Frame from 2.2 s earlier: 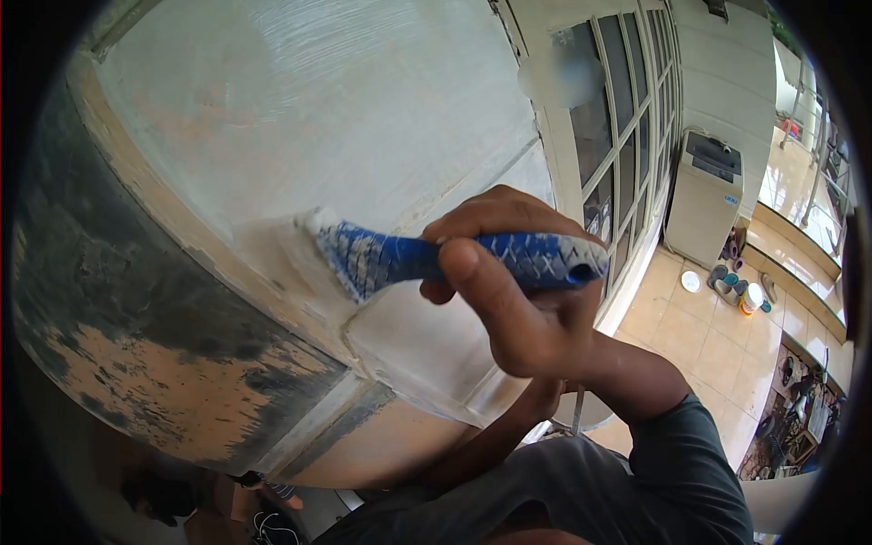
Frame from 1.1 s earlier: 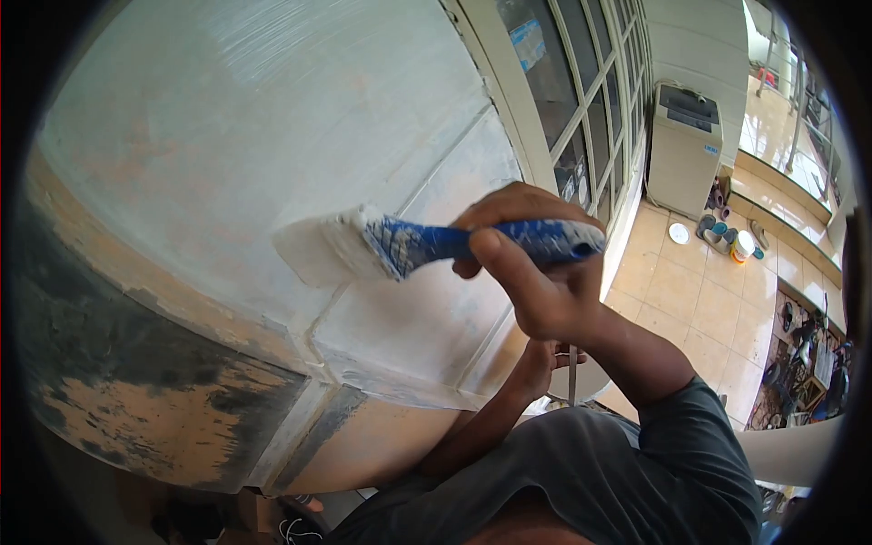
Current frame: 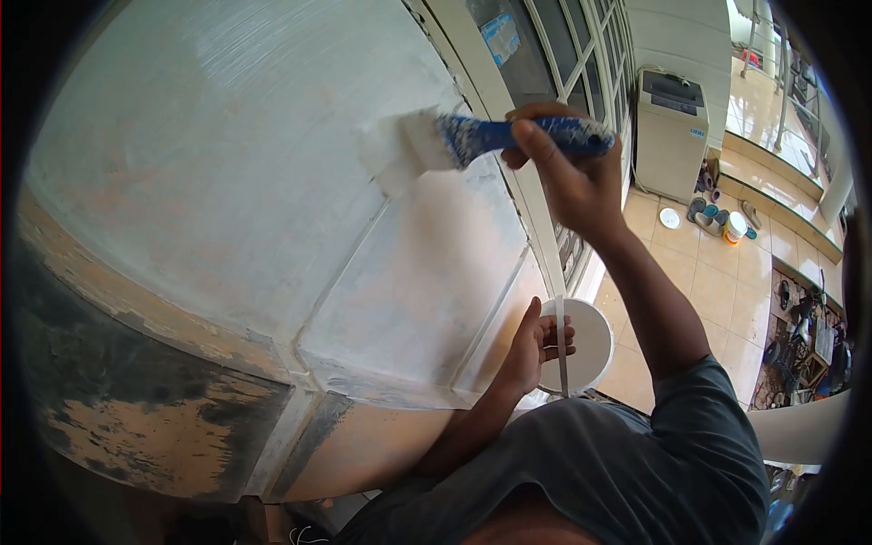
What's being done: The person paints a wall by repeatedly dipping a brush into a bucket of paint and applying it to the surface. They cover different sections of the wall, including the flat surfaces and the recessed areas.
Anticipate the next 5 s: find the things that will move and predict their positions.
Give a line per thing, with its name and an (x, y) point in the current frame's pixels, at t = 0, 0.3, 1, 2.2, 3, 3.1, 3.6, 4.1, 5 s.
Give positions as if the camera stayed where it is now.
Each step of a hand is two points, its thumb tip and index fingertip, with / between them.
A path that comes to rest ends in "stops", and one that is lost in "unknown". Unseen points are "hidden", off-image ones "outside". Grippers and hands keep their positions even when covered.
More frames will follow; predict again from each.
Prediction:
blue-handled paintbrush: (477, 138) (543, 81) (442, 105) (270, 278) (416, 286) (418, 265) (397, 312) (510, 248) (575, 309)
white paint bucket with handle: (571, 346) (570, 346) (565, 346) (561, 348) (546, 344) (543, 345) (551, 352) (546, 344) (578, 337)
right hand: (525, 127)/(511, 124) (571, 93)/(571, 79) (482, 92)/(462, 74) (309, 204)/(289, 201) (501, 265)/(458, 252) (500, 232)/(463, 231) (457, 243)/(444, 249) (573, 215)/(542, 193) (565, 344)/(564, 343)

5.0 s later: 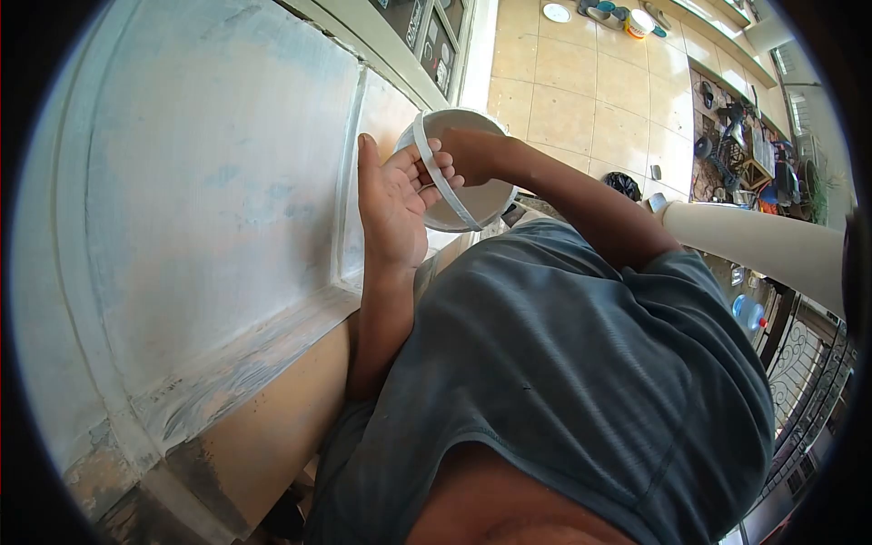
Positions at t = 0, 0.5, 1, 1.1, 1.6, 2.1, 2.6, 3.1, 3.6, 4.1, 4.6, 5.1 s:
blue-handled paintbrush: (436, 136) (479, 147) (545, 121) (546, 122) (550, 111) (560, 49) (139, 259) (148, 325) (138, 345) (77, 357) (40, 203) hidden
white paint bucket with handle: (459, 172) (452, 176) (444, 169) (446, 171) (448, 180) (421, 188) (410, 197) (407, 203) (415, 199) (420, 196) (427, 194) (438, 195)
left hand: (352, 142)/(441, 144) (353, 140)/(443, 144) (349, 133)/(440, 135) (350, 134)/(443, 136) (351, 143)/(443, 148) (356, 149)/(433, 154) (358, 146)/(422, 154) (361, 141)/(427, 153) (361, 140)/(426, 155) (375, 135)/(440, 155) (377, 140)/(440, 156) (375, 143)/(446, 162)
right hand: (454, 173)/(453, 172) (481, 138)/(482, 131) (556, 87)/(561, 96) (557, 88)/(564, 98) (575, 74)/(575, 87) (579, 8)/(566, 12) (97, 121)/(125, 147) (122, 235)/(96, 238) (74, 247)/(111, 264) (48, 293)/(43, 283) unknown

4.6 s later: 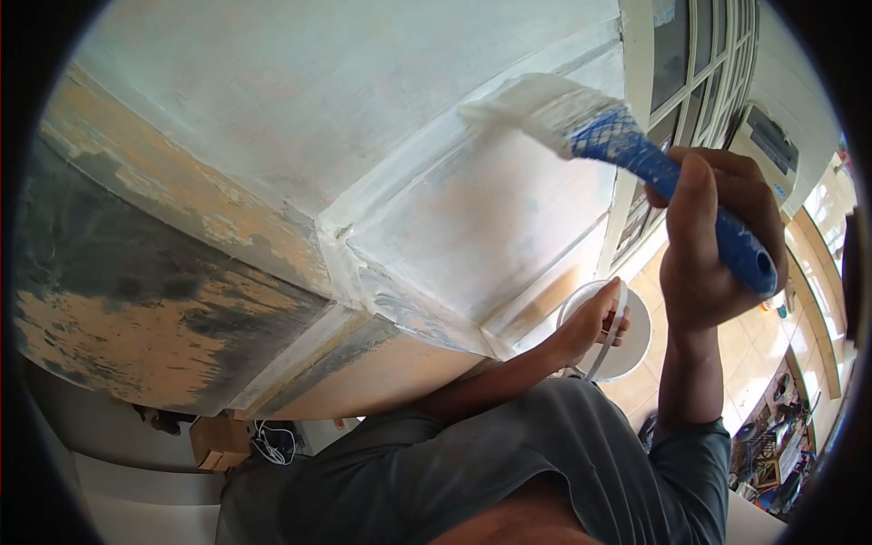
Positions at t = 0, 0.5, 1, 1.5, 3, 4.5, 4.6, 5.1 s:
blue-handled paintbrush: (620, 143) (698, 76) (531, 188) (452, 237) (504, 272) hidden hidden hidden
white paint bucket with handle: (606, 330) (612, 336) hidden hidden hidden (613, 347) (612, 347) (610, 339)
right hand: (684, 167)/(692, 171) (735, 85)/(742, 103) (578, 239)/(615, 220) (547, 205)/(563, 212) (557, 329)/(569, 313) unknown

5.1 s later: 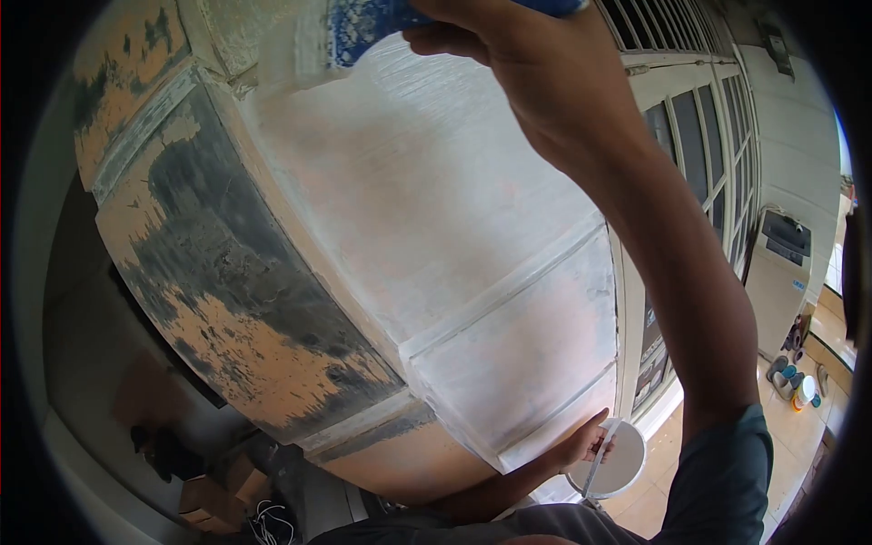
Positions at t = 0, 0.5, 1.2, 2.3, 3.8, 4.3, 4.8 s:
blue-handled paintbrush: (368, 20) (324, 86) (411, 190) (518, 316) (378, 81) (357, 141) (515, 349)
right hand: outside (377, 106)/(364, 85) (443, 183)/(429, 164) (554, 319)/(550, 302) (412, 74)/(399, 66) (412, 157)/(397, 137) (557, 358)/(553, 343)

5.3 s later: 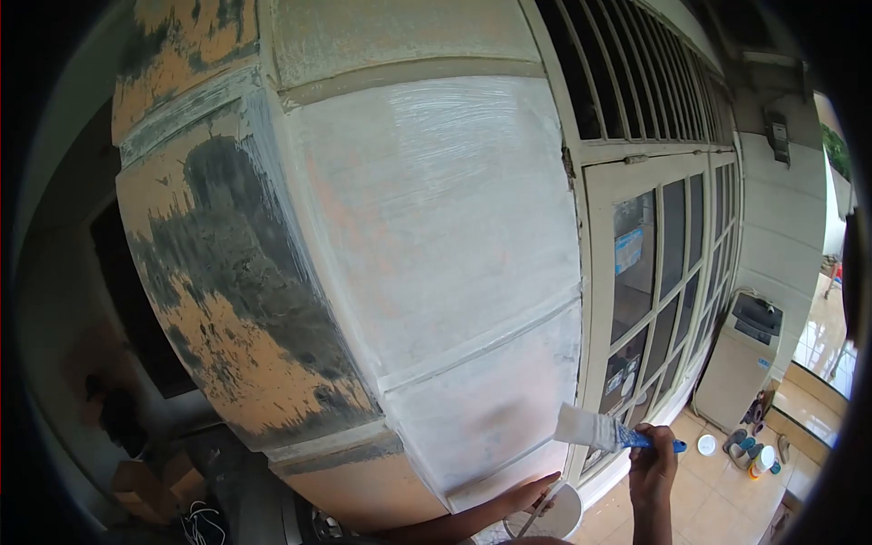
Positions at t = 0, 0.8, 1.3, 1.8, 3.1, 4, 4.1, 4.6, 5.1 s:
blue-handled paintbrush: (623, 436) (666, 497) (578, 511) (581, 508) (549, 496) (555, 527) (553, 527) (555, 528) (564, 528)
white paint bucket with handle: (545, 511) (563, 520) (559, 508) (560, 502) (545, 490) (545, 527) (544, 527) (547, 528) (567, 532)
left hand: (556, 473)/(557, 500) (558, 470)/(567, 505) (559, 468)/(567, 502) (563, 476)/(568, 500) (561, 499)/(540, 501) (564, 515)/(543, 515) stops
right hand: (662, 431)/(654, 434) (699, 476)/(692, 485) (578, 509)/(583, 506) (580, 505)/(581, 503) (554, 507)/(546, 500) unknown

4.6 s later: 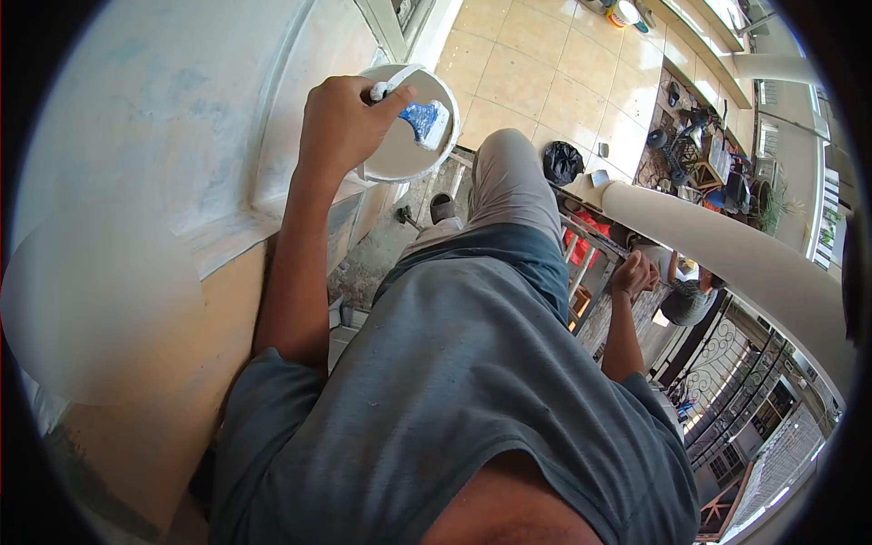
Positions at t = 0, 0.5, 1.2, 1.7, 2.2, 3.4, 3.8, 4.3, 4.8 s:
blue-handled paintbrush: (416, 117) (430, 111) (393, 98) (421, 67) (433, 58) (423, 10) (448, 22) (440, 8) outside
white paint bucket with handle: (402, 125) (440, 114) (416, 102) (466, 74) (459, 40) outside (460, 13) outside outside
left hand: (416, 92)/(382, 113) (405, 88)/(382, 114) (358, 63)/(335, 94) outside/(327, 25) (380, 19)/(349, 49) outside/(337, 29) outside/(362, 28) outside/(354, 17) outside/(343, 15)
right hand: (636, 252)/(630, 256) (639, 251)/(631, 255) (635, 255)/(629, 260) (638, 250)/(629, 258) (637, 250)/(631, 259) (619, 245)/(625, 258) (615, 249)/(624, 254) (610, 249)/(620, 256) (608, 251)/(617, 250)

